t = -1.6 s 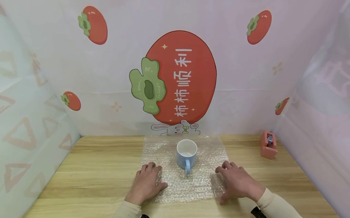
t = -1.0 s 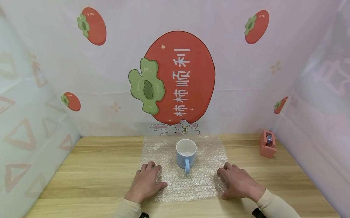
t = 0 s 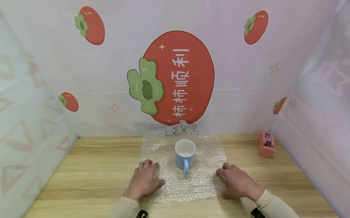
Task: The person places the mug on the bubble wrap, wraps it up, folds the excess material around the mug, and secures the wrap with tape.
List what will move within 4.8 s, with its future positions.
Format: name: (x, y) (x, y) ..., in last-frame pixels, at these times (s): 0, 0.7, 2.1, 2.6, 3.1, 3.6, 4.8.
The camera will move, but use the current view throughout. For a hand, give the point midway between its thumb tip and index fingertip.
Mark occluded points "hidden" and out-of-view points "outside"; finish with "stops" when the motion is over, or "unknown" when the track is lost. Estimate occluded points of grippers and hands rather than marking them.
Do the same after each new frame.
clear bubble wrap sheet: (184, 169) (184, 169) (179, 168) (173, 168) stops
right hand: (217, 188) (220, 184) (209, 161) (192, 150) (181, 145) (177, 145) (175, 146)

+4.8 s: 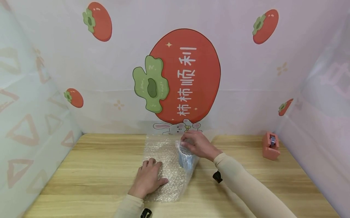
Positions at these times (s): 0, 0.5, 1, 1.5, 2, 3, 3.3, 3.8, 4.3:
clear bubble wrap sheet: (175, 167) (175, 166) (175, 166) (175, 166) (174, 166) (173, 165) (174, 163) (178, 160) (180, 160)
right hand: (179, 145) (178, 144) (178, 146) (179, 155) (180, 157) stops

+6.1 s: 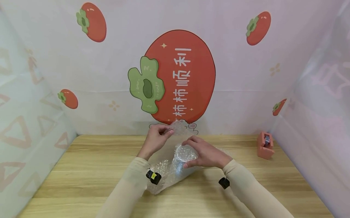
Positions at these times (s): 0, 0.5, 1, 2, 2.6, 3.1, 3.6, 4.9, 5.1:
clear bubble wrap sheet: (176, 159) (177, 160) (177, 159) (177, 161) (179, 162) (182, 161) stops
left hand: (171, 133) (174, 135) (173, 133) (179, 140) (179, 144) (184, 158) (184, 162) (179, 154) (179, 154)
right hand: (180, 157) (179, 157) (178, 156) (182, 155) (186, 158) (190, 156) (193, 166) stops

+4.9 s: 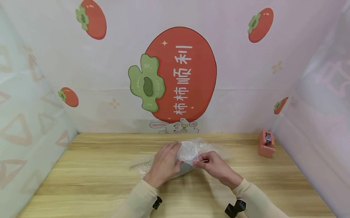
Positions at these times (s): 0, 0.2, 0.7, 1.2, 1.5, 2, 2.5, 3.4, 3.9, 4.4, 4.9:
right hand: (194, 167) (194, 167) (192, 169) (190, 167) (189, 167) (196, 164) (200, 153) (194, 160) (200, 153) (206, 154) (203, 147)

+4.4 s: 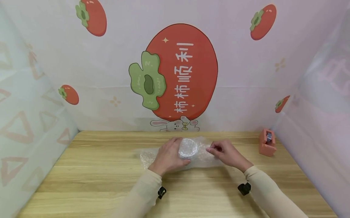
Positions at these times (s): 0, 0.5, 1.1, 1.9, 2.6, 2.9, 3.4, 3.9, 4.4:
right hand: (206, 152) (204, 145) (199, 149) (203, 153) (204, 157) (203, 156) (206, 154) (200, 149) (200, 145)

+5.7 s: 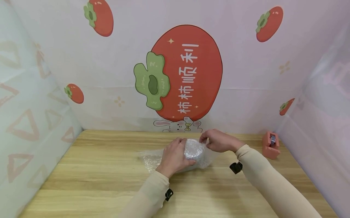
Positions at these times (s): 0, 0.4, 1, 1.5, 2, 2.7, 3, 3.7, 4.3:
clear bubble wrap sheet: (188, 156) (188, 156) (188, 156) (189, 157) (189, 156) (189, 157) (187, 159) (184, 169) (184, 170)
right hand: (202, 145) (200, 146) (199, 147) (197, 140) (206, 137) (198, 148) stops

